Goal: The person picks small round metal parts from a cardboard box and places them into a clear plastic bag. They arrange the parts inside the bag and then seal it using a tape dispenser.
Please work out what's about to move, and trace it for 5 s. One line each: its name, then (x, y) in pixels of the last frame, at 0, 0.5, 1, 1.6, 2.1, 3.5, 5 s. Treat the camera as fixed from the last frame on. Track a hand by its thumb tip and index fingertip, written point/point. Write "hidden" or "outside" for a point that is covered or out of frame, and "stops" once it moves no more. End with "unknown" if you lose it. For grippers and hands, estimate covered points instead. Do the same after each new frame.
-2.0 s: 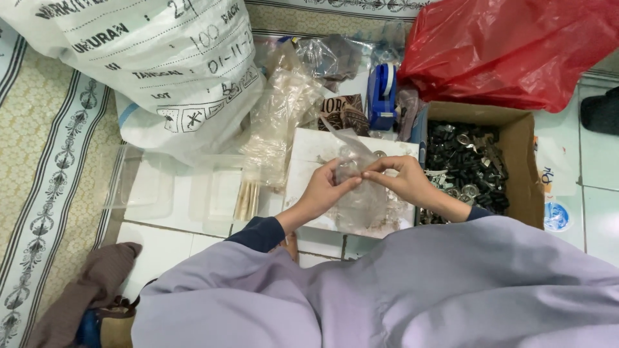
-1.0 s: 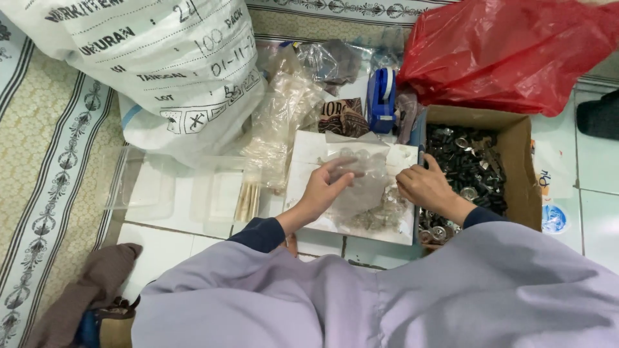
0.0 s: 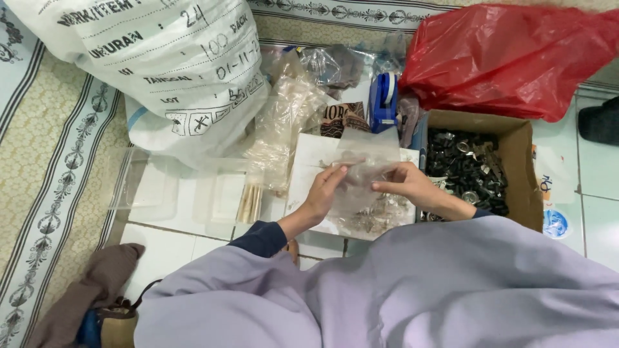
clear plastic bag: (362, 176) (362, 181) (369, 180) (368, 181) (361, 163) (350, 167) (301, 178)
left hand: (348, 160)/(363, 169) (366, 184)/(361, 155) (370, 183)/(369, 176) (368, 180)/(366, 180) (348, 196)/(339, 188) (339, 167)/(331, 160) (280, 146)/(285, 152)
right hand: (367, 189)/(366, 186) (375, 175)/(369, 174) (377, 178)/(372, 177) (380, 174)/(373, 176) (380, 161)/(373, 155) (362, 167)/(362, 161) (343, 176)/(342, 171)

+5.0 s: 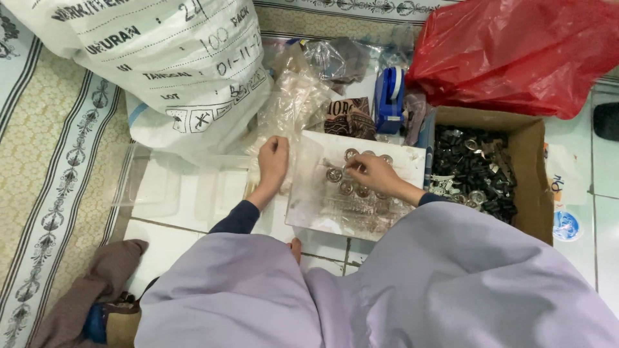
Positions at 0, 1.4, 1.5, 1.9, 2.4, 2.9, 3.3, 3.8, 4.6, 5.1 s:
clear plastic bag: (304, 174) (341, 180) (340, 180) (317, 174) (306, 164) (338, 183) (339, 181) (332, 179) (306, 169) (337, 176)
round metal disc: (334, 174) (362, 165) (354, 167) hidden hidden hidden hidden hidden hidden hidden
round metal disc: (346, 188) (346, 188) (346, 188) (346, 188) (346, 188) hidden hidden hidden (346, 187) (362, 148)
left hand: (282, 141)/(288, 147) (345, 167)/(343, 162) (347, 165)/(341, 161) (309, 147)/(309, 142) (306, 138)/(306, 132) (345, 173)/(345, 167) (345, 167)/(345, 162) (338, 162)/(338, 157) (309, 144)/(311, 140) (347, 161)/(348, 155)
right hand: (347, 172)/(346, 166) (358, 160)/(364, 160) (351, 164)/(356, 163) (349, 142)/(349, 146) (350, 177)/(353, 163) (361, 172)/(361, 165) (353, 182)/(357, 170) (350, 168)/(355, 161) (350, 194)/(349, 179) (365, 151)/(366, 149)

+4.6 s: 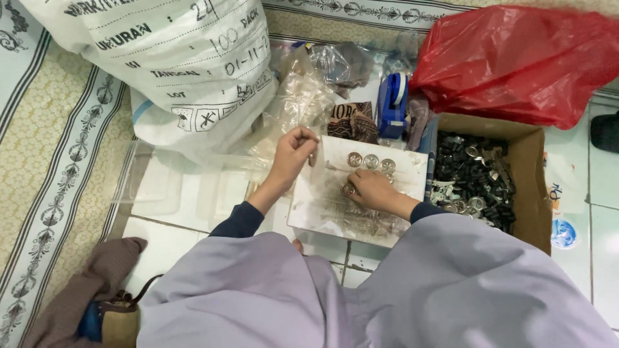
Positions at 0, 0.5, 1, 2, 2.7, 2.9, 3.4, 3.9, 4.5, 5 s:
clear plastic bag: (311, 169) (342, 178) (342, 178) (339, 155) (346, 160) (347, 160) (345, 164) (341, 158) (343, 161) (356, 168)
round metal disc: (349, 189) (366, 151) (357, 159) hidden hidden hidden hidden hidden hidden hidden
round metal disc: (355, 159) (355, 159) (355, 159) (355, 159) (360, 148) (362, 145) (364, 149) (353, 148) hidden hidden
left hand: (315, 145)/(318, 141) (352, 163)/(352, 157) (352, 158)/(351, 153) (328, 136)/(328, 137) (346, 147)/(345, 145) (348, 148)/(348, 145) (352, 150)/(350, 147) (341, 141)/(342, 138) (340, 143)/(336, 143) (354, 159)/(351, 159)
right hand: (353, 196)/(352, 181) (369, 154)/(370, 152) (357, 163)/(362, 162) (361, 153)/(361, 147) (352, 160)/(360, 149) (361, 149)/(364, 143) (369, 150)/(370, 142) (355, 134)/(356, 126) (371, 165)/(375, 151) (369, 168)/(371, 156)

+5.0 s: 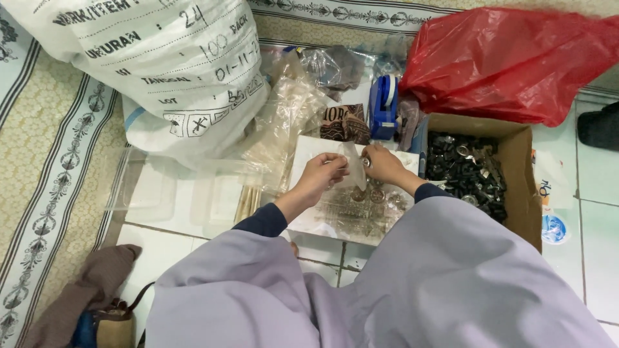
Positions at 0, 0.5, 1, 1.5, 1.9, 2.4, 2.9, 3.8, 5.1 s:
clear plastic bag: (348, 168) (347, 169) (342, 174) (307, 176) (348, 183) (350, 187) (350, 188) (343, 189) (352, 166)
round metal disc: (362, 177) (362, 177) (362, 177) (362, 177) (362, 177) hidden hidden (351, 168) hidden
left hand: (346, 159)/(343, 159) (343, 164)/(341, 162) (348, 161)/(344, 157) (297, 160)/(295, 156) (346, 172)/(347, 166) (347, 175)/(346, 172) (349, 177)/(347, 174) (346, 173)/(345, 170) (341, 159)/(336, 157)
right hand: (362, 168)/(364, 156) (362, 148)/(362, 149) (354, 161)/(361, 157) (358, 150)/(361, 148) (371, 184)/(368, 169) (360, 186)/(361, 171) (374, 193)/(359, 168) (351, 173)/(358, 167) (353, 184)/(356, 177)

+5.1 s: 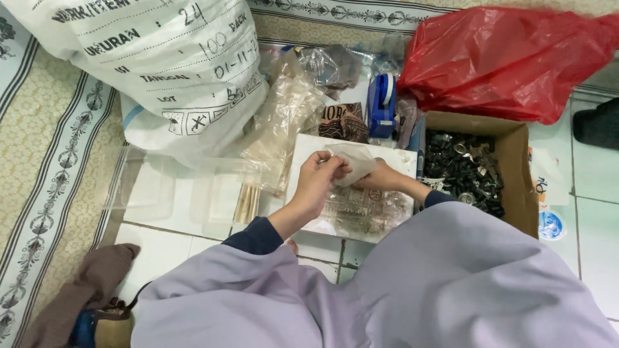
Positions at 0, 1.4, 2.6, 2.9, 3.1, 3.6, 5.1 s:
clear plastic bag: (351, 164) (360, 183) (348, 183) (350, 182) (351, 175) (338, 170) (343, 171)
left hand: (341, 158)/(335, 156) (358, 171)/(356, 167) (344, 170)/(343, 166) (345, 169)/(346, 166) (341, 163)/(342, 159) (321, 163)/(316, 161) (327, 160)/(326, 161)
right hand: (352, 183)/(355, 176) (387, 179)/(372, 167) (361, 162)/(363, 163) (359, 165)/(360, 163) (361, 163)/(363, 160) (370, 168)/(373, 164) (369, 159)/(372, 157)

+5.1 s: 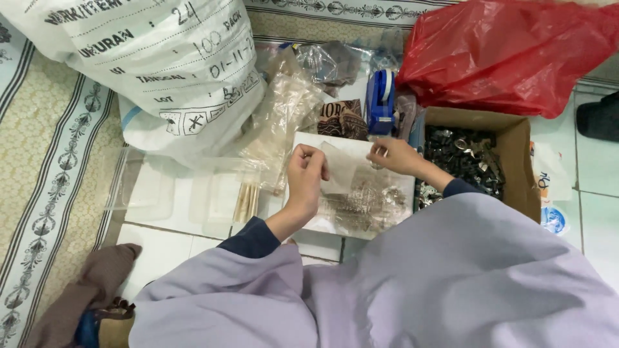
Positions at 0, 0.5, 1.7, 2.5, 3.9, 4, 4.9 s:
clear plastic bag: (339, 168) (355, 171) (364, 148) (359, 121) (345, 160) stops
left hand: (322, 157)/(321, 158) (341, 166)/(340, 162) (351, 154)/(347, 149) (353, 183)/(350, 164) (345, 179)/(345, 164) (344, 179)/(346, 164) (352, 183)/(349, 170)
right hand: (367, 156)/(370, 154) (377, 170)/(381, 158) (332, 201)/(337, 167) (353, 132)/(351, 151) (358, 168)/(357, 161) (355, 167)/(357, 162) (360, 163)/(359, 159)

